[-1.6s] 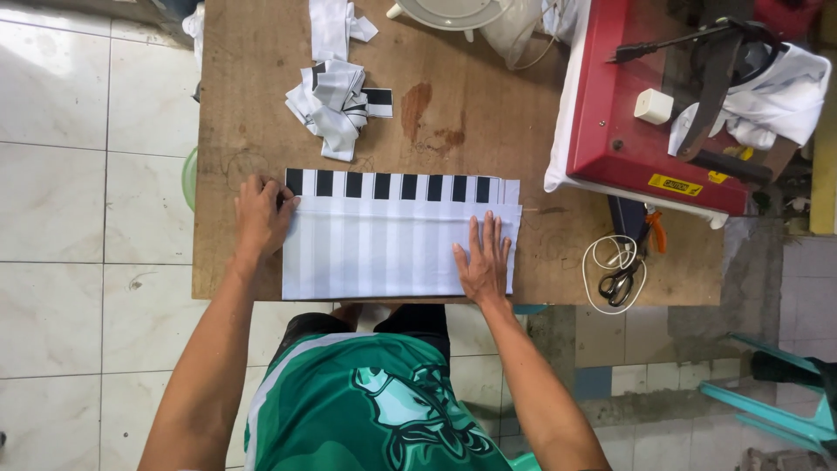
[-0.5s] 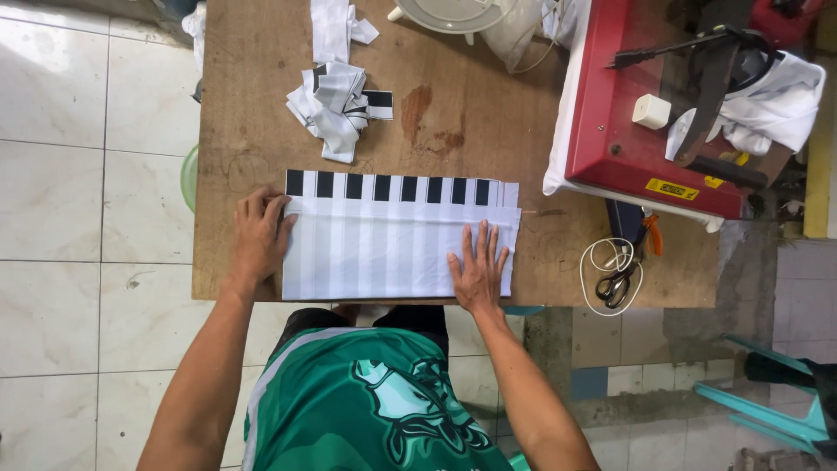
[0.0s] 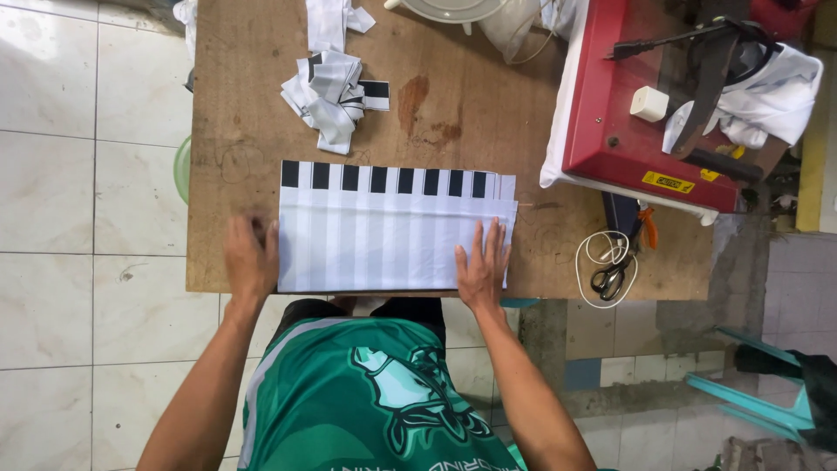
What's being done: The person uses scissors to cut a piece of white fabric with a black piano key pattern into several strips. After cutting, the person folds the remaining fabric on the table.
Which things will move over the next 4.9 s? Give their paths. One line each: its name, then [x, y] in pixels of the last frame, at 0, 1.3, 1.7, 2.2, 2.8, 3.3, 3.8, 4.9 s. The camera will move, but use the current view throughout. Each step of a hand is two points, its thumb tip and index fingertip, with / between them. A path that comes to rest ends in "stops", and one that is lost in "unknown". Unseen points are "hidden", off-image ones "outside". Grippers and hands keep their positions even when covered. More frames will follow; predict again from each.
white fabric with black piano key pattern: [396, 229] [394, 230] [393, 230] [393, 230] [394, 233] [396, 231] [438, 154] [409, 199]
left hand: [275, 225]/[262, 221] [288, 266]/[282, 255] [347, 266]/[335, 227] [332, 267]/[324, 230] [294, 236]/[286, 224] [310, 228]/[303, 224] [286, 81]/[281, 78] [309, 234]/[309, 223]
right hand: [458, 248]/[479, 222] [475, 263]/[488, 261] [446, 256]/[466, 230] [455, 257]/[478, 231] [493, 254]/[503, 247] [491, 232]/[494, 230] [665, 164]/[666, 150] [505, 261]/[505, 252]

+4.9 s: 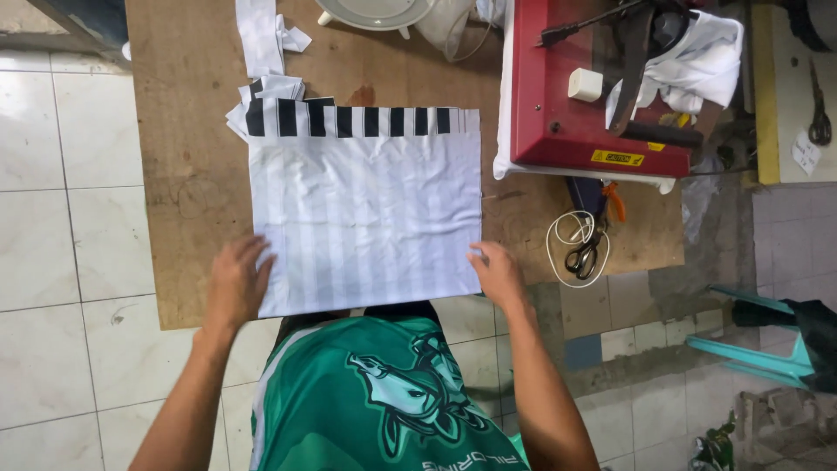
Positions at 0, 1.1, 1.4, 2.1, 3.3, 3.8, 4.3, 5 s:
white fabric with black piano key pattern: [365, 209] [372, 204] [374, 204] [370, 201] [366, 231] stops
left hand: [272, 258]/[269, 246] [277, 144]/[274, 138] [281, 137]/[278, 129] [271, 273]/[247, 275] [265, 326]/[264, 333] [264, 323]/[261, 325] [261, 333]/[259, 333] [241, 331]/[262, 313]
right hand: [471, 256]/[470, 247] [467, 145]/[473, 147] [469, 144]/[476, 144] [472, 261]/[489, 256] [468, 310]/[472, 317] [466, 313]/[468, 316] [468, 321]/[470, 321] [478, 319]/[475, 305]

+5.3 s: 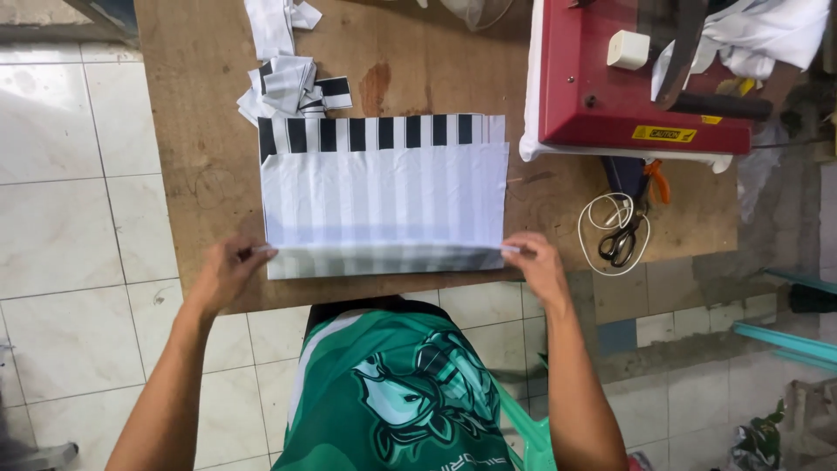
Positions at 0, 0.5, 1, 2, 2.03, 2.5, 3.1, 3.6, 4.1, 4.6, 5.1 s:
white fabric with black piano key pattern: [385, 198] [380, 183] [380, 184] [381, 223] stops
left hand: [266, 252]/[268, 253] [268, 177]/[267, 175] [266, 173]/[263, 171] [285, 288]/[273, 296] [284, 290]/[269, 295] [268, 222]/[263, 217] [273, 223]/[266, 222] [270, 222]/[265, 222] [338, 257]/[311, 228] [285, 222]/[282, 212] [286, 217]/[277, 215]
right hand: [503, 254]/[504, 241] [497, 182]/[496, 172] [490, 174]/[489, 167] [491, 265]/[507, 259] [492, 267]/[509, 261] [480, 210]/[478, 200] [468, 207]/[470, 203] [467, 206]/[470, 200] [443, 231]/[459, 202] [487, 193]/[497, 178] [489, 187]/[496, 184]

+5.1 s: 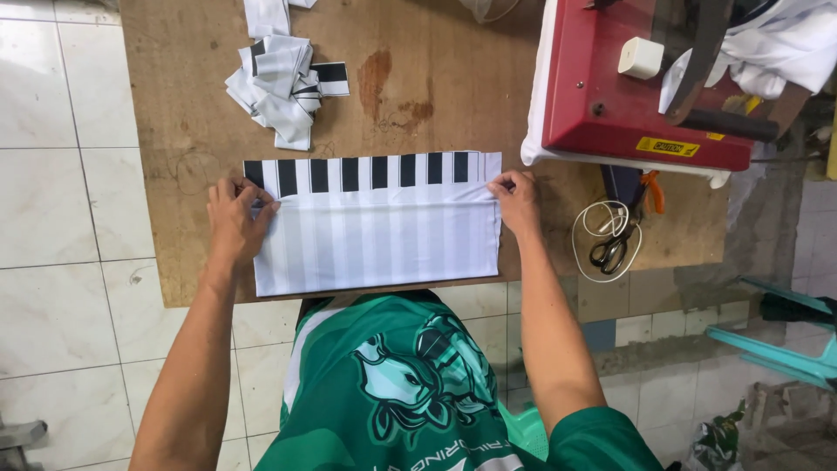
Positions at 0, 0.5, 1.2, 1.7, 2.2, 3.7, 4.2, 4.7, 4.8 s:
left hand: [276, 205]/[267, 203] [272, 201]/[264, 199] [264, 201]/[265, 195] [279, 208]/[271, 202] [272, 202]/[263, 202] [262, 203]/[250, 203] [257, 201]/[246, 202] [290, 232]/[289, 209] [306, 241]/[285, 209]
right hand: [489, 186]/[496, 183] [492, 187]/[498, 184] [494, 192]/[499, 183] [452, 223]/[469, 200] [452, 219]/[470, 195] [440, 205]/[457, 177] [437, 208]/[452, 178] [441, 216]/[456, 188] [440, 218]/[455, 190]

